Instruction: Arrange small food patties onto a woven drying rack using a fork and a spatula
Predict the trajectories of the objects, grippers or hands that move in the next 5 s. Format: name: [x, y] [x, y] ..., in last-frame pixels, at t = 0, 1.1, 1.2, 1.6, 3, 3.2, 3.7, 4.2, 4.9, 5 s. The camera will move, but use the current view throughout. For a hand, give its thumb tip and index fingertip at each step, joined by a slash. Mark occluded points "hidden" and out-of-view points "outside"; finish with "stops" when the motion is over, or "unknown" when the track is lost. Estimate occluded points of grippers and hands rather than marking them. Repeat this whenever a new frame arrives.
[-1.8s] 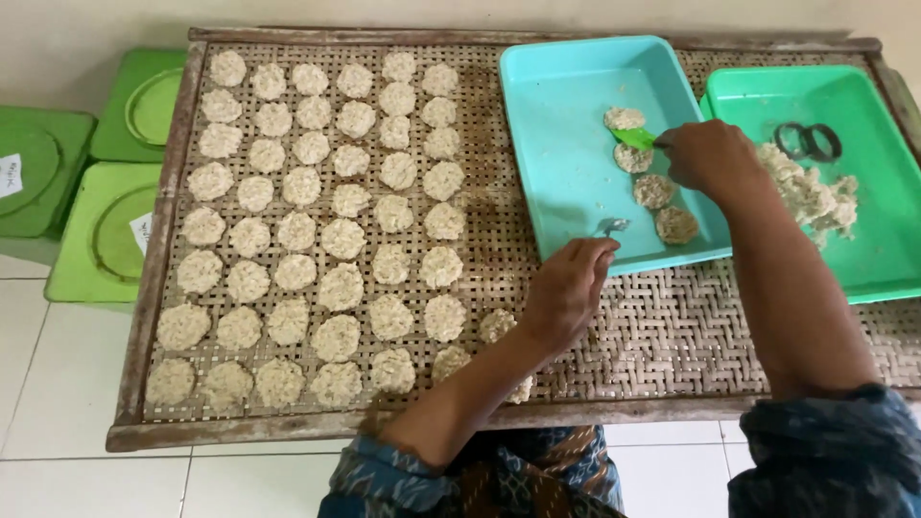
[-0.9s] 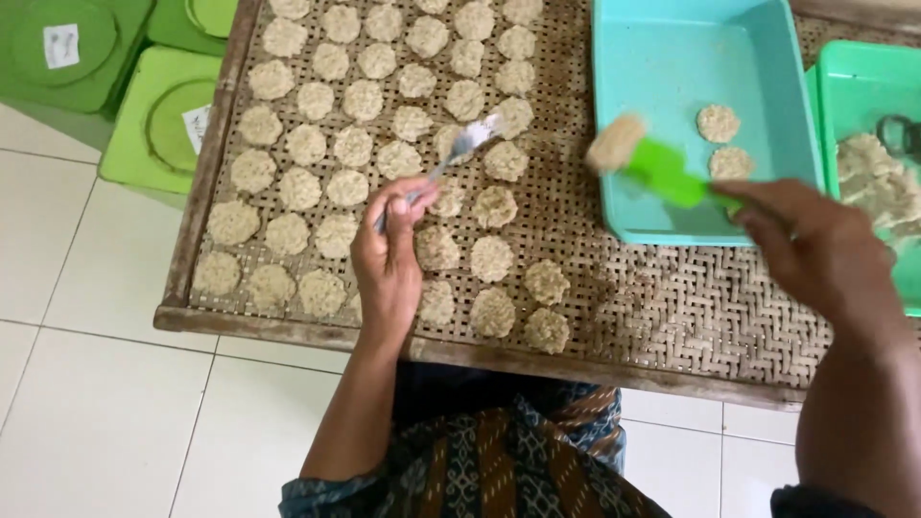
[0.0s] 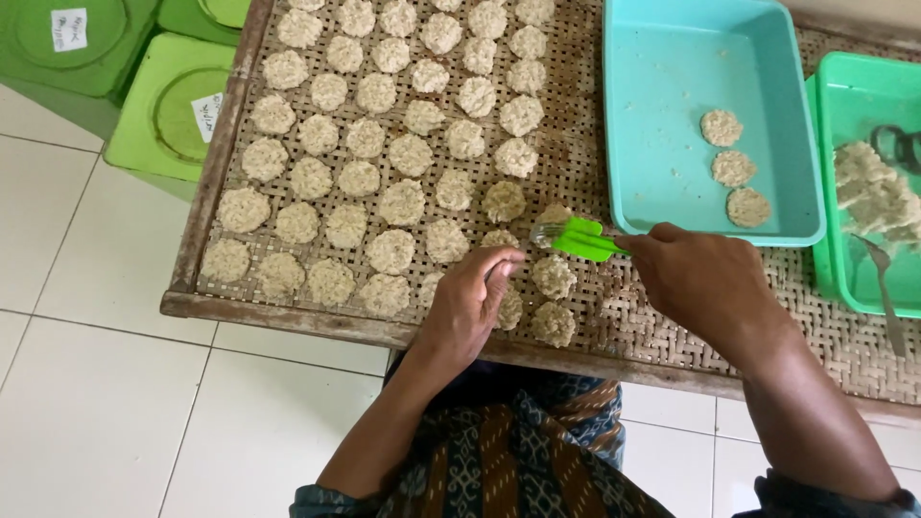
green spatula: [604, 245] [624, 262] [633, 255] [619, 256] [632, 260] [628, 269] [633, 272] [618, 268] [604, 252] [617, 243]
metal fork: [527, 242] [524, 243] [515, 238] [503, 251] [511, 250] [511, 250] [498, 247] stops
left hand: [509, 271]/[519, 257] [500, 267]/[511, 252] [490, 262]/[500, 250] [489, 278]/[494, 265] [496, 277]/[502, 265] [495, 279]/[502, 264] [473, 274]/[484, 258] [476, 276]/[483, 260] stops
right hand: [640, 253]/[616, 228] [652, 280]/[655, 267] [671, 274]/[661, 252] [656, 284]/[643, 253] [682, 290]/[658, 263] [670, 298]/[649, 267] [669, 306]/[653, 269] [656, 299]/[641, 269] [661, 279]/[633, 257] [673, 269]/[646, 247]

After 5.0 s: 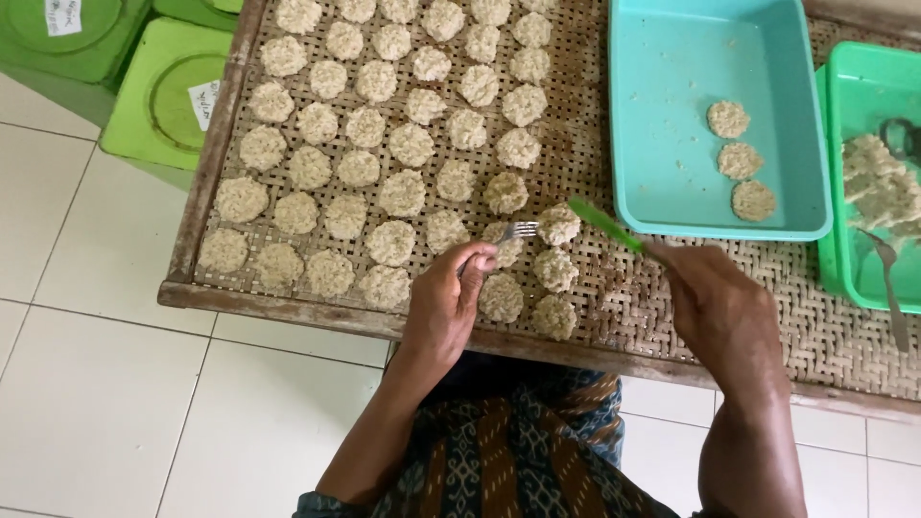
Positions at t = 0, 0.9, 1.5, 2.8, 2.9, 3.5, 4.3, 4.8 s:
green spatula: [622, 235] [609, 234] [610, 248] [632, 301] [619, 303] [698, 274] [810, 124] [782, 131]
metal fork: [499, 240] [504, 236] [503, 236] [501, 234] [504, 234] [512, 223] [673, 167] [679, 181]
left hand: [485, 264]/[492, 250] [488, 258]/[493, 242] [487, 261]/[491, 245] [477, 259]/[486, 242] [482, 258]/[489, 244] [486, 257]/[493, 241] [650, 209]/[661, 191] [662, 217]/[675, 201]
right hand: [678, 261]/[651, 238] [652, 255]/[629, 236] [661, 269]/[638, 250] [684, 331]/[664, 313] [671, 329]/[648, 308] [739, 320]/[736, 287] [850, 141]/[837, 126] [828, 144]/[808, 132]

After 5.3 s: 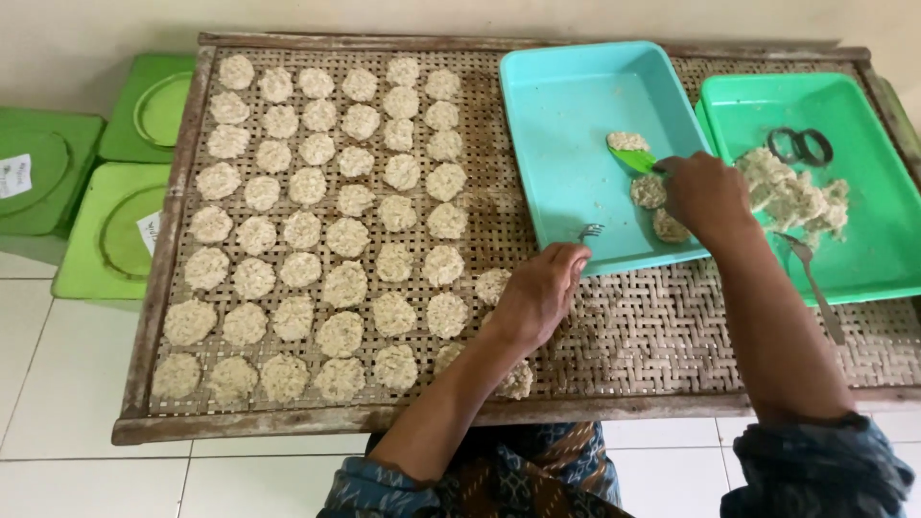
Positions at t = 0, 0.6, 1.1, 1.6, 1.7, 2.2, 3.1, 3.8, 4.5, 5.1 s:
green spatula: [646, 163] [703, 121] [670, 176] [678, 177] [673, 178] [665, 170] [520, 253] [521, 264] [533, 266] [527, 253]
metal fork: [584, 236] [493, 201] [538, 214] [583, 145] [588, 153] [536, 149] [456, 254] [473, 255] [472, 267] [438, 254]
round rice patty: [627, 142] [662, 91] [629, 159] [629, 163] [626, 163] [599, 147] [473, 255] stops
left hand: [578, 267]/[582, 254] [462, 228]/[480, 211] [520, 233]/[529, 224] [579, 149]/[584, 143] [579, 151]/[585, 148] [511, 154]/[531, 149] [438, 260]/[450, 252] [466, 286]/[474, 262] [463, 287]/[471, 272] [427, 278]/[436, 258]
right hand: [676, 186]/[661, 170] [751, 150]/[735, 127] [714, 187]/[697, 178] [721, 186]/[702, 177] [717, 187]/[698, 178] [719, 185]/[697, 165] [560, 252]/[540, 244] [556, 264]/[538, 260] [576, 268]/[560, 268] [577, 270]/[546, 256]

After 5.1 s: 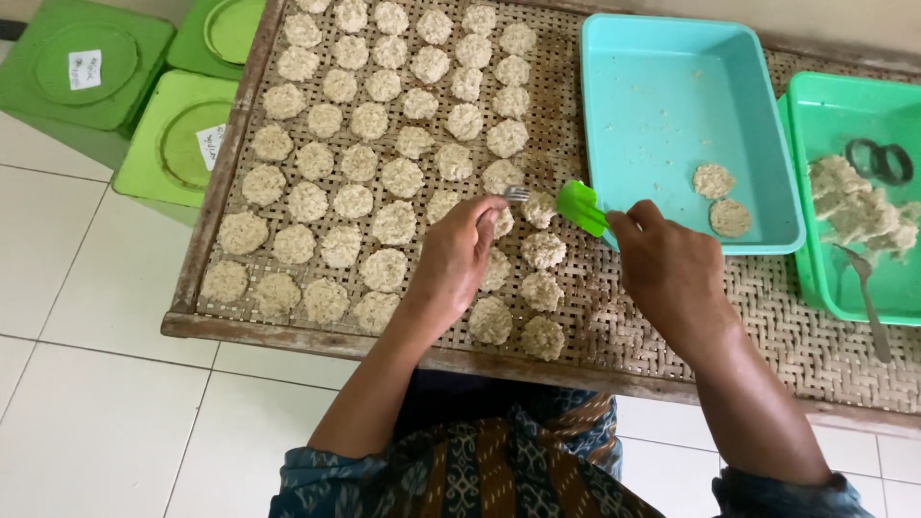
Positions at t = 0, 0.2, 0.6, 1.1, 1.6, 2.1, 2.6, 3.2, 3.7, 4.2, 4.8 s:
green spatula: [591, 214] [584, 224] [584, 214] [584, 207] [596, 208] [593, 214] [582, 217] [594, 208] [745, 176] [801, 180] [787, 155]
metal fork: [505, 199] [503, 202] [508, 199] [505, 196] [496, 195] [491, 198] [490, 202] [497, 199] [538, 169] [660, 183] [651, 192]
left hand: [491, 221]/[501, 203] [491, 224]/[500, 206] [488, 222]/[498, 205] [485, 218]/[495, 204] [475, 217]/[488, 203] [475, 216]/[486, 205] [476, 216]/[486, 205] [484, 216]/[494, 208] [515, 202]/[524, 183] [640, 215]/[654, 195] [636, 215]/[644, 203]
right hand: [641, 237]/[611, 220] [629, 246]/[605, 232] [627, 240]/[604, 226] [635, 230]/[604, 219] [645, 229]/[617, 215] [642, 233]/[618, 221] [647, 218]/[605, 216] [645, 227]/[620, 205] [798, 196]/[780, 184] [866, 199]/[836, 189] [837, 156]/[813, 147]

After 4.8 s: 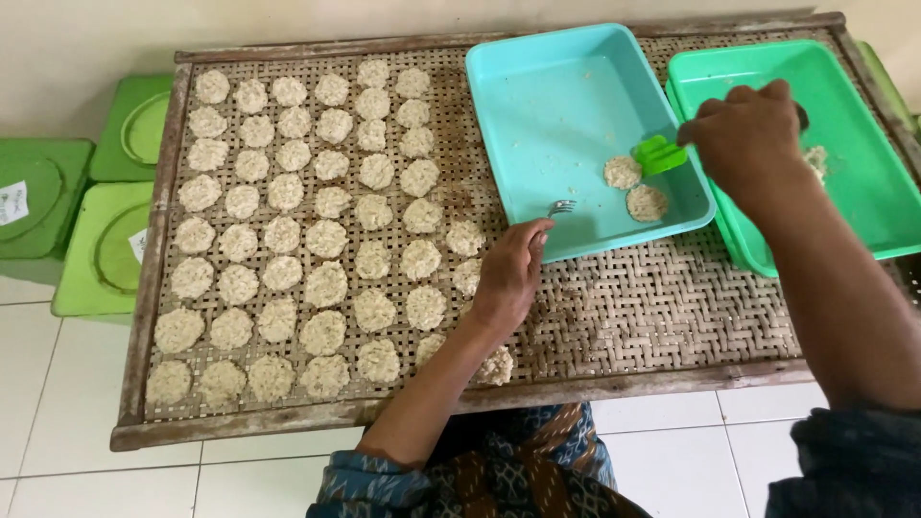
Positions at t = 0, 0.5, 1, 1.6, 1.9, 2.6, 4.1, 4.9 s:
green spatula: [671, 150] [656, 175] [657, 160] [660, 177] [665, 178] [669, 174] [492, 184] [487, 184]
metal fork: [551, 213] [550, 210] [544, 209] [547, 208] [547, 209] [572, 170] [418, 211] [428, 215]
round rice patty: [622, 171] [622, 171] [618, 170] [622, 165] [621, 169] [624, 160] [449, 204] [443, 199]
left hand: [542, 238]/[549, 225] [542, 238]/[548, 224] [538, 235]/[544, 222] [539, 232]/[544, 220] [542, 232]/[547, 221] [562, 184]/[569, 171] [406, 226]/[417, 210] [420, 229]/[430, 214]
right hand: [711, 142]/[690, 139] [703, 189]/[678, 176] [713, 164]/[681, 153] [709, 180]/[683, 169] [709, 182]/[684, 173] [714, 183]/[694, 173] [533, 171]/[517, 171] [537, 183]/[527, 184]

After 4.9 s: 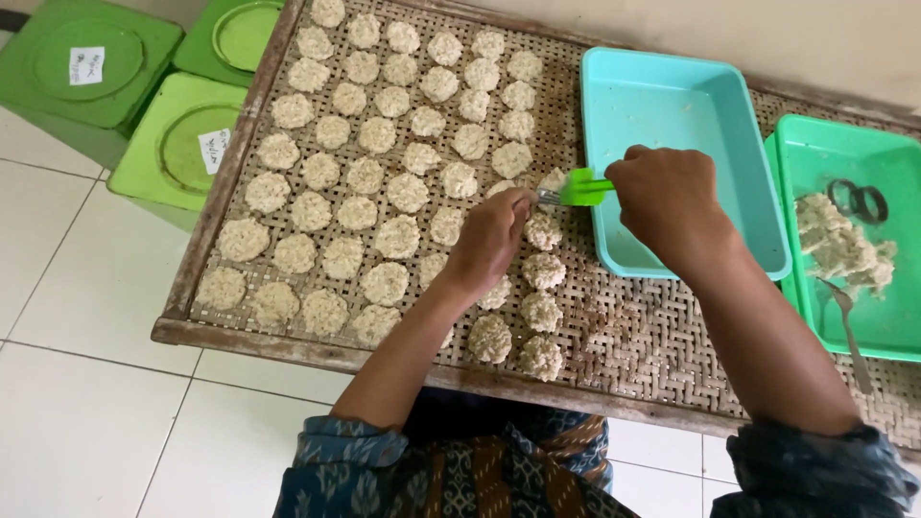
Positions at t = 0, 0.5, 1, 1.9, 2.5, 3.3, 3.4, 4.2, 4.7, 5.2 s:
green spatula: [594, 186] [591, 170] [592, 190] [593, 214] [610, 192] [599, 186] [593, 181] [591, 204] [592, 197] [612, 195]
metal fork: [535, 197] [521, 182] [525, 184] [529, 182] [519, 181] [525, 186] [528, 184] [525, 182] [519, 179] [534, 178]
left hand: [525, 208]/[535, 197] [510, 190]/[521, 183] [525, 192]/[530, 182] [519, 187]/[532, 179] [512, 185]/[520, 172] [521, 192]/[532, 186] [522, 189]/[530, 183] [521, 188]/[531, 184] [516, 183]/[524, 174] [523, 189]/[531, 174]
right hand: [647, 199]/[636, 197] [646, 201]/[629, 186] [638, 210]/[611, 195] [640, 223]/[616, 214] [643, 212]/[629, 197] [629, 206]/[619, 189] [625, 202]/[612, 186] [621, 217]/[607, 205] [623, 210]/[610, 199] [652, 207]/[639, 199]

